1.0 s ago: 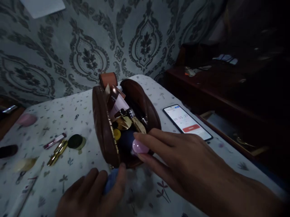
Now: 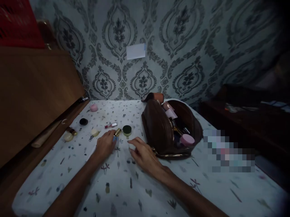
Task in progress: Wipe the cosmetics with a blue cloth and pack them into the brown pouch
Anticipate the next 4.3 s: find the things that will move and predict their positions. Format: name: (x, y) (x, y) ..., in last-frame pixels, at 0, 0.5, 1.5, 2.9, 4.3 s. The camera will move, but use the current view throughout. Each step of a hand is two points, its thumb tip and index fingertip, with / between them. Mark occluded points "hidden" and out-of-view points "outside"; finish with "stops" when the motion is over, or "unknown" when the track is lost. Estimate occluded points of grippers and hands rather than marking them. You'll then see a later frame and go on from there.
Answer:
blue cloth: (115, 139) (116, 145) (117, 149) (116, 145) (116, 150)
gold cosmetic tube: (117, 133) (128, 148) (123, 139) (124, 148) (126, 143)
left hand: (114, 138)/(116, 133) (121, 144)/(124, 141) (122, 144)/(124, 133) (115, 133)/(117, 130) (121, 141)/(125, 140)
right hand: (131, 149)/(126, 143) (126, 151)/(123, 146) (124, 149)/(125, 149) (124, 150)/(124, 146) (128, 143)/(129, 141)

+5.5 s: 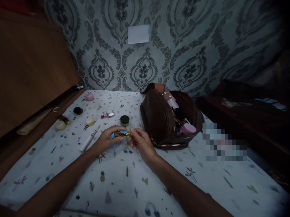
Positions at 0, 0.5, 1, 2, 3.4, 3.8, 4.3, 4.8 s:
blue cloth: (115, 138) (113, 144) (122, 147) (166, 127) (167, 128) (175, 135) (139, 133) (114, 132)
gold cosmetic tube: (123, 134) (125, 132) (133, 133) (198, 114) (177, 120) hidden hidden hidden
left hand: (124, 137)/(126, 130) (121, 128)/(119, 137) (127, 125)/(128, 144) (172, 130)/(173, 124) (170, 129)/(176, 123) (168, 133)/(176, 122) (156, 157)/(162, 148) (110, 134)/(112, 130)
right hand: (130, 127)/(131, 136) (127, 131)/(127, 131) (134, 133)/(135, 132) (201, 116)/(198, 117) (193, 127)/(189, 130) (179, 126)/(177, 125) (173, 121)/(169, 123) (176, 119)/(173, 124)

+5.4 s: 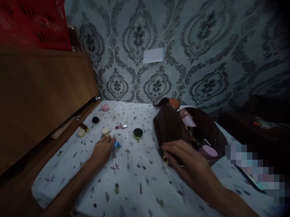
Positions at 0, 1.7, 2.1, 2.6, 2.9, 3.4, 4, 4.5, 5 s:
blue cloth: (116, 145) (100, 128) (111, 127) (123, 143) (122, 148) (120, 159) (127, 155) (132, 152) (125, 159)
amber bottle with gold cap: (85, 127) hidden (109, 139) (129, 150) (132, 150) (125, 158) (128, 158) (136, 150) (133, 157)
left hand: (107, 144)/(114, 141) (98, 129)/(96, 131) (113, 130)/(113, 130) (130, 141)/(125, 143) (130, 139)/(128, 141) (118, 161)/(123, 158) (129, 156)/(124, 157) (138, 142)/(129, 152) (136, 143)/(137, 151)
right hand: (168, 153)/(162, 152) (131, 162)/(127, 160) (130, 159)/(127, 157) (136, 155)/(134, 151) (135, 155)/(133, 152) (129, 167)/(129, 159) (129, 163)/(129, 160) (136, 151)/(135, 153) (139, 149)/(134, 144)

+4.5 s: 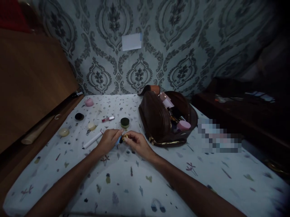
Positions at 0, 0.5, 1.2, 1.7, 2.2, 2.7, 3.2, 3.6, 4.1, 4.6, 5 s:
blue cloth: (120, 140) (114, 148) (117, 147) (112, 142) (113, 144) (113, 143) (112, 145) (112, 143) (119, 148) (163, 124) (161, 124)
amber bottle with gold cap: (124, 138) (122, 144) (121, 141) (117, 140) (118, 142) (119, 142) (120, 145) (119, 150) (130, 142) (238, 115) (193, 113)
left hand: (124, 129)/(117, 140) (122, 130)/(125, 138) (121, 131)/(119, 140) (112, 125)/(116, 130) (115, 127)/(115, 137) (116, 128)/(115, 137) (116, 127)/(116, 137) (114, 126)/(117, 132) (129, 131)/(125, 137) (171, 128)/(177, 119) (164, 126)/(172, 121)
right hand: (123, 138)/(122, 140) (126, 135)/(121, 132) (116, 150)/(123, 141) (119, 147)/(121, 141) (118, 146)/(121, 141) (122, 140)/(120, 139) (121, 140)/(120, 148) (118, 150)/(119, 144) (129, 147)/(131, 137) (231, 118)/(233, 110) (190, 119)/(187, 110)

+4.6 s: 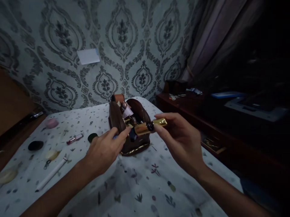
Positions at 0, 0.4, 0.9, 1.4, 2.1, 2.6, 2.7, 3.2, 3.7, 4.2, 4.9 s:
blue cloth: (115, 137) (116, 138) (116, 137) (118, 151) (77, 161) (70, 169) (76, 164) (90, 160) (78, 166) (86, 174) (93, 168)
amber bottle with gold cap: (150, 126) (135, 123) (133, 130) (134, 133) hidden hidden hidden hidden hidden hidden hidden
white cosmetic tube: (52, 174) (52, 174) (52, 174) (52, 174) (66, 173) (79, 173) (82, 172) (92, 152) (93, 158) (98, 160) (93, 173)
left hand: (122, 140)/(128, 129) (119, 139)/(126, 131) (121, 139)/(127, 131) (115, 145)/(121, 136) (75, 155)/(79, 150) (71, 156)/(76, 150) (79, 149)/(84, 145) (96, 159)/(92, 142) (84, 147)/(82, 158) (93, 156)/(98, 151) (93, 155)/(94, 153)
right hand: (152, 126)/(152, 119) (136, 127)/(132, 120) (132, 135)/(131, 139) (145, 122)/(138, 116) (108, 167)/(115, 178) (77, 178)/(82, 177) (82, 175)/(81, 170) (87, 175)/(91, 171) (100, 156)/(101, 157) (107, 149)/(104, 153) (95, 171)/(101, 171)

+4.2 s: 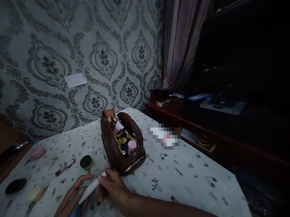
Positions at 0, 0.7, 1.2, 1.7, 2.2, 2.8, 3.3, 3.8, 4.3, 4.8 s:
blue cloth: (77, 211) (85, 200) (77, 206) (73, 202) hidden hidden hidden (78, 207) (96, 206) (129, 164)
white cosmetic tube: (92, 187) (91, 206) (88, 198) (85, 190) (83, 191) (83, 192) (90, 193) (93, 184) (109, 173) (150, 124)
left hand: (85, 185)/(91, 176) (84, 183)/(86, 181) (82, 176)/(83, 183) (74, 177)/(78, 182) (72, 180)/(78, 178) (71, 181)/(77, 177) (85, 186)/(90, 185) (92, 189)/(96, 189) (104, 176)/(106, 189) (135, 159)/(133, 138)
right hand: (98, 173)/(97, 178) (88, 204)/(94, 202) (87, 210)/(89, 197) (97, 195)/(88, 189) (96, 192)/(87, 191) (99, 191)/(85, 194) (99, 195)/(87, 194) (93, 184)/(92, 177) (107, 177)/(104, 164) (152, 126)/(151, 118)

